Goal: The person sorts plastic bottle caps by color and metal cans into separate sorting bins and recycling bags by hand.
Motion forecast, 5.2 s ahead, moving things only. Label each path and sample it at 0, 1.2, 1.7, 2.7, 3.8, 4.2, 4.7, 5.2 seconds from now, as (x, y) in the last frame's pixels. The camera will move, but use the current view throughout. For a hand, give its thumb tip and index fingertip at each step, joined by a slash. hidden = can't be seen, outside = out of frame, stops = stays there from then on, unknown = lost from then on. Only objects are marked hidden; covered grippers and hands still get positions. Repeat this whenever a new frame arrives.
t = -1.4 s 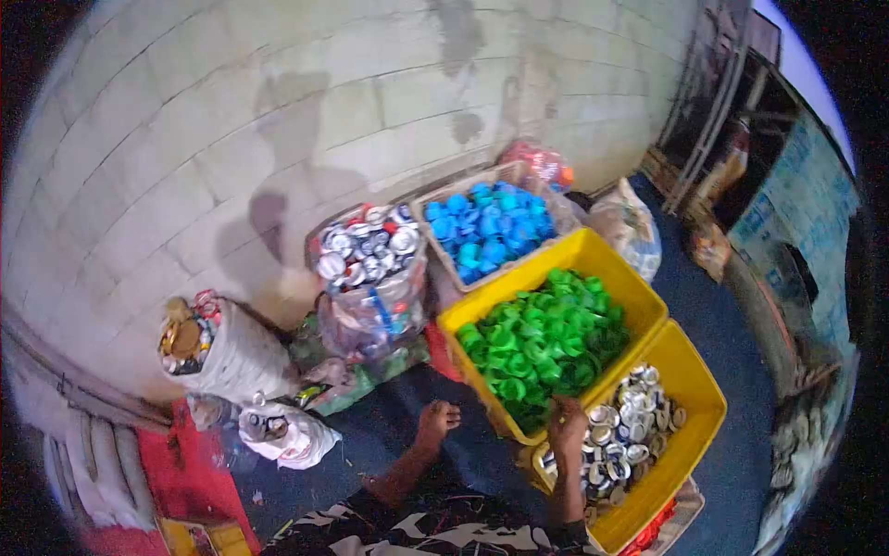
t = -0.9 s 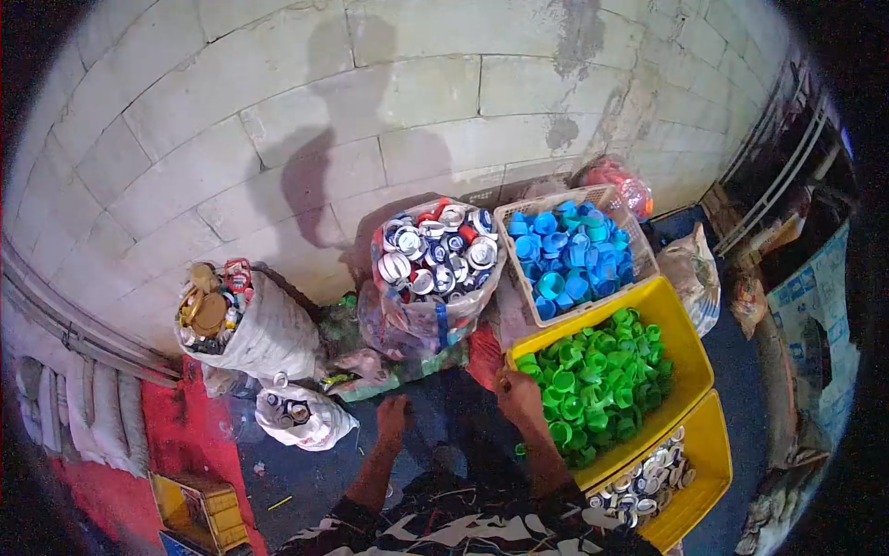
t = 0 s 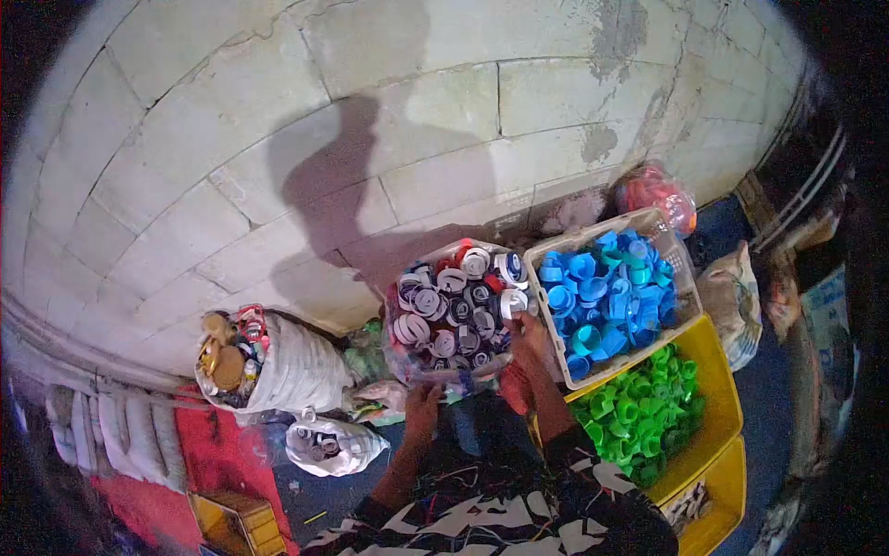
white plastic cap: (514, 303) (504, 322) (500, 327) (504, 344) (631, 546) outside hidden hidden
bunch of white and navy caps: (411, 329) (392, 327) (376, 310) (415, 284) (628, 499) (659, 535) hidden hidden
left hand: (437, 387)/(440, 387) (396, 341)/(390, 342) (389, 324)/(383, 324) (414, 303)/(414, 299) (641, 522)/(638, 516) outside/(668, 551) (640, 535)/(636, 528) (552, 485)/(531, 483)
right hand: (508, 322)/(508, 320) (486, 342)/(492, 334) (486, 346)/(489, 341) (492, 366)/(493, 354) outside outside outside (606, 517)/(611, 511)

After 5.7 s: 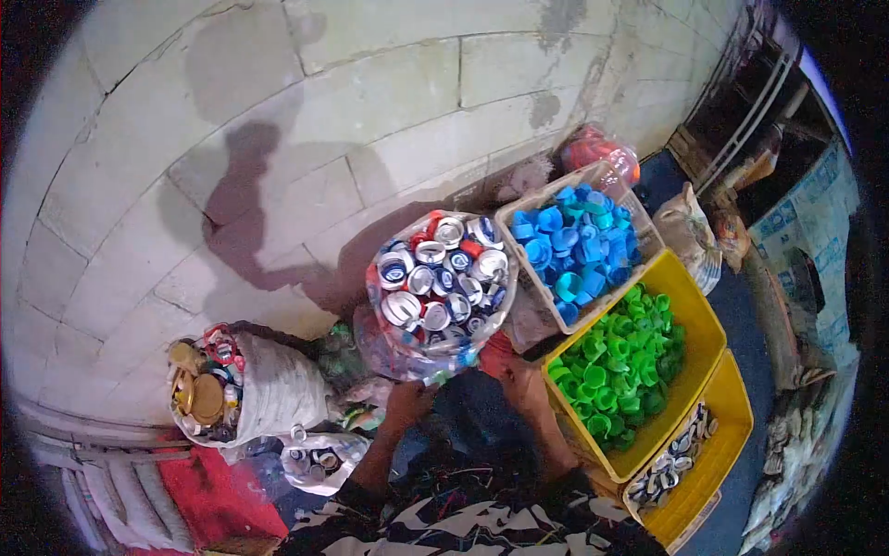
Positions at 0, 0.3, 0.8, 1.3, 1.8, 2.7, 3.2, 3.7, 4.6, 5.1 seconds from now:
red plastic cap: (471, 249) (471, 249) (468, 248) (482, 304) (488, 323) (470, 294) (478, 268) (477, 269) hidden hidden
large red plastic cap: (420, 239) (420, 239) (420, 239) hidden hidden (421, 249) (431, 250) (415, 252) (426, 264) (440, 262)
left hand: (437, 388)/(421, 398) (403, 372)/(396, 379) (415, 329)/(407, 333) (424, 240)/(425, 236) (421, 232)/(421, 233) (417, 249)/(414, 251) (421, 260)/(420, 259) (392, 261)/(410, 257) (414, 259)/(430, 267) (420, 256)/(426, 261)
right hand: (505, 374)/(504, 362) (485, 297)/(486, 287) (476, 252)/(477, 243) (489, 316)/(487, 306) (493, 335)/(490, 328) (474, 310)/(474, 303) (478, 282)/(482, 275) (476, 280)/(479, 275) (450, 268)/(446, 268) (441, 289)/(432, 278)

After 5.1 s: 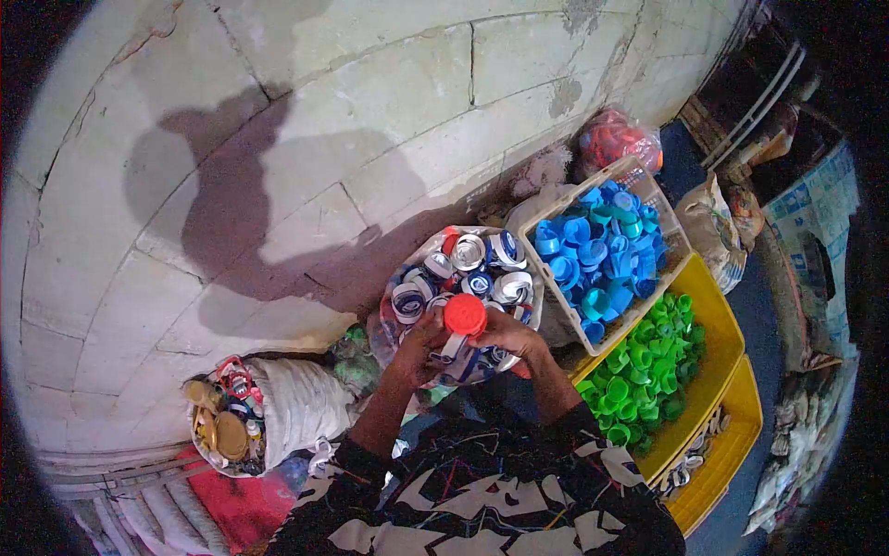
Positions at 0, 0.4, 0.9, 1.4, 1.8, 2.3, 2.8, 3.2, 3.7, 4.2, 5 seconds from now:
red plastic cap: hidden hidden (509, 292) (501, 289) (550, 347) (644, 441) (679, 518) (677, 541) (706, 542) hidden hidden
large red plastic cap: (464, 314) (450, 309) (441, 315) (425, 328) (493, 339) (639, 418) (693, 500) (699, 520) (722, 526) hidden hidden
navy and white logo cap: (454, 345) (484, 336) (482, 297) (475, 290) hidden hidden hidden hidden hidden hidden hidden
left hand: (442, 312)/(448, 312) (423, 313)/(438, 315) (424, 319)/(432, 317) (425, 339)/(423, 337) (483, 357)/(489, 347) (624, 430)/(626, 426) (682, 503)/(686, 503) (691, 521)/(694, 521) (713, 528)/(726, 522) (702, 482)/(692, 481) (481, 427)/(471, 429)
right hand: (466, 341)/(455, 325) (480, 326)/(470, 323) (497, 306)/(504, 307) (493, 313)/(495, 308) (541, 368)/(545, 359) (629, 460)/(638, 449) (666, 525)/(673, 522) (669, 544)/(671, 544) (697, 549)/(703, 550) (699, 521)/(709, 515) (532, 395)/(531, 385)

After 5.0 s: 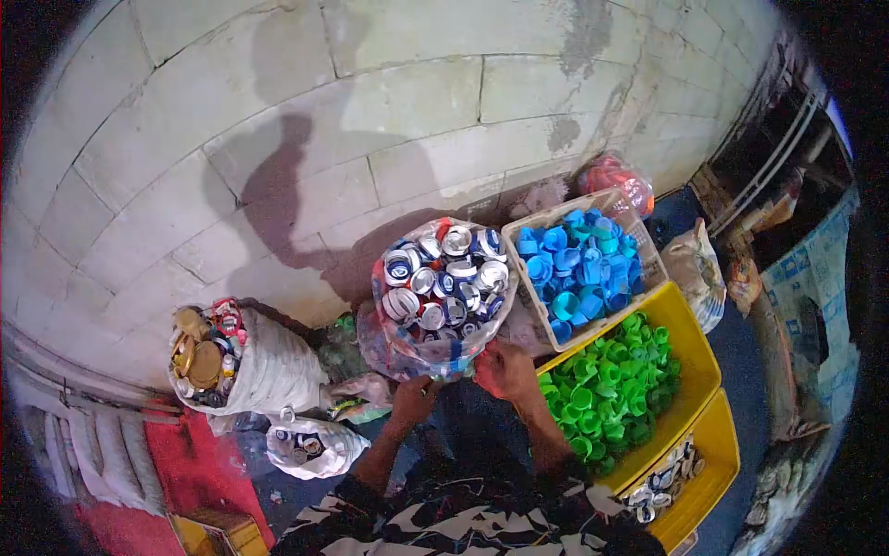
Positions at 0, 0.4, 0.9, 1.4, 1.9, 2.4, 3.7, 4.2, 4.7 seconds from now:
white plastic cap: (468, 296) (483, 293) (501, 288) (527, 292) (461, 278) (505, 261) (589, 366) (650, 497) hidden
bunch of white and navy caps: hidden hidden hidden hidden (402, 291) (424, 299) (541, 345) (641, 477) hidden
left hand: (438, 385)/(430, 389) (423, 375)/(418, 374) (425, 303)/(417, 286) (418, 283)/(418, 271) (417, 317)/(418, 303) (432, 328)/(432, 316) (519, 333)/(533, 330) (633, 474)/(632, 471) (654, 509)/(666, 497)
right hand: (490, 358)/(490, 347) (467, 280)/(467, 262) (498, 312)/(500, 308) (517, 316)/(522, 307) (457, 319)/(461, 291) (480, 306)/(498, 275) (556, 386)/(570, 376) (622, 506)/(631, 503) (639, 546)/(654, 542)

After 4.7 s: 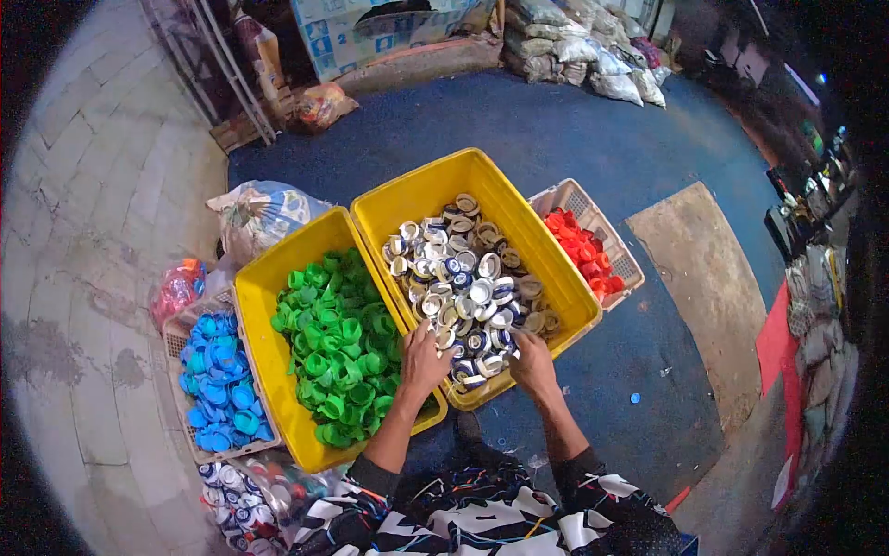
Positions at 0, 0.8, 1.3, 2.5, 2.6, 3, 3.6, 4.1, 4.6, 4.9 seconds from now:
orange-red plastic cap: hidden (257, 531) (257, 531) (237, 538) (238, 541) (242, 541) (263, 518) (260, 519) (255, 520) (272, 514)
red plastic cap: hidden hidden hidden hidden hidden hidden hidden (238, 529) (227, 545) (258, 522)
left hand: (451, 349)/(439, 330) (309, 498)/(315, 511) outside (234, 548)/(228, 538) (232, 551)/(228, 539) outside/(235, 546) (243, 541)/(236, 537) (246, 531)/(240, 531) (230, 553)/(231, 548) (262, 530)/(260, 524)
right hand: (511, 356)/(512, 330) (349, 457)/(338, 444) (277, 533)/(270, 529) (246, 545)/(235, 540) (246, 550)/(237, 545) (240, 536)/(239, 535) (265, 525)/(265, 522) (261, 527)/(261, 522) (257, 531)/(257, 526) (279, 527)/(275, 522)

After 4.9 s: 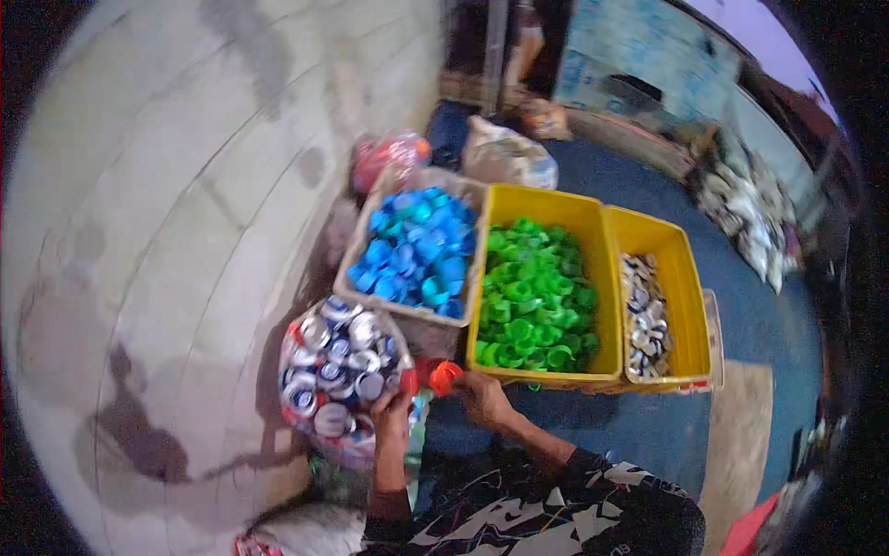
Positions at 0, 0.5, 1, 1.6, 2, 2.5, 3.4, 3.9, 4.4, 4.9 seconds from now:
orange-red plastic cap: (446, 378) (644, 379) (720, 402) hidden hidden hidden hidden hidden hidden hidden
red plastic cap: (408, 381) (628, 355) (714, 356) hidden hidden hidden hidden hidden hidden hidden
white plastic cap: hidden hidden hidden hidden hidden hidden hidden (349, 387) (358, 371) (356, 360)
left hand: (407, 392)/(403, 385) (626, 368)/(623, 361) (711, 363)/(711, 358) (723, 338)/(717, 336) (664, 354)/(653, 366) (558, 407)/(550, 425) (379, 468)/(377, 470) (364, 412)/(354, 415) (365, 386)/(357, 385) (315, 404)/(298, 397)
right hand: (457, 393)/(457, 385) (653, 390)/(657, 385) (721, 409)/(725, 407) (734, 373)/(740, 369) (707, 379)/(711, 373) (626, 381)/(625, 374) (342, 421)/(326, 405) (358, 385)/(348, 364) (368, 375)/(361, 359) (362, 355)/(358, 345)

